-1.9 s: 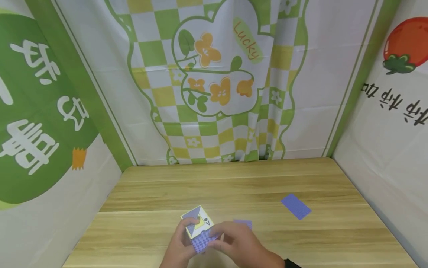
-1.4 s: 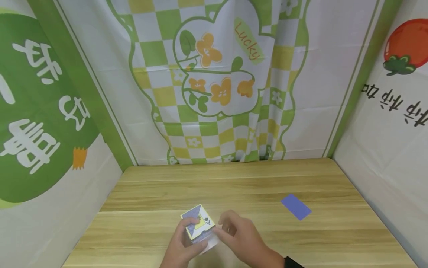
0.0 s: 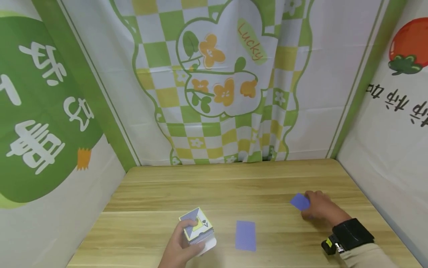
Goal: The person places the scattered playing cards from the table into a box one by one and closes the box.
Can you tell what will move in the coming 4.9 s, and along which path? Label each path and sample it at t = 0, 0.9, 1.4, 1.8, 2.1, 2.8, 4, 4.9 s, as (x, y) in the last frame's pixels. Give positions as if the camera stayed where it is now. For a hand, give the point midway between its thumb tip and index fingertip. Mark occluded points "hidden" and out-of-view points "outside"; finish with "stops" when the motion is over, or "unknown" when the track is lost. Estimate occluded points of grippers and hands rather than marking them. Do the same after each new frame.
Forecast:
playing card box: (197, 226) (199, 227) (198, 227) (199, 227) (198, 227) (199, 226) (201, 224) (206, 227)
blue-backed playing card: (304, 204) (279, 207) (261, 219) (258, 227) (262, 228) (249, 240) (217, 250) hidden
blue-backed playing card: (245, 235) (245, 235) (245, 235) (242, 245) (239, 249) stops
left hand: (196, 231) (198, 232) (197, 232) (198, 231) (198, 231) (197, 230) (199, 233) (205, 234)
right hand: (296, 202) (268, 199) (250, 215) (248, 221) (255, 225) (237, 231) (209, 247) (214, 228)

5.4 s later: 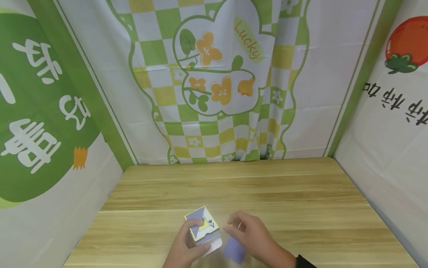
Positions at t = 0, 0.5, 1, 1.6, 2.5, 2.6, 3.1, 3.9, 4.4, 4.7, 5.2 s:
blue-backed playing card: (236, 246) (237, 246) (229, 246) (233, 220) (263, 213) (265, 216) (255, 239) (218, 247) (210, 248) stops
right hand: (221, 224) (238, 240) (225, 244) (235, 219) (260, 213) (261, 214) (252, 239) (214, 245) (205, 252) (206, 254) (206, 244)

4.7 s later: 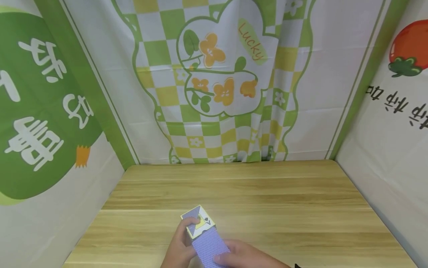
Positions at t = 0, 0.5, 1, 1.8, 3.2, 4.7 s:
playing card box: (198, 222) (199, 223) (203, 226) (220, 235) (223, 243) (234, 253)
left hand: (197, 231) (198, 231) (203, 232) (204, 231) (218, 231) (222, 237)
right hand: (207, 255) (207, 245) (211, 231) (223, 228) (217, 218) (227, 235)

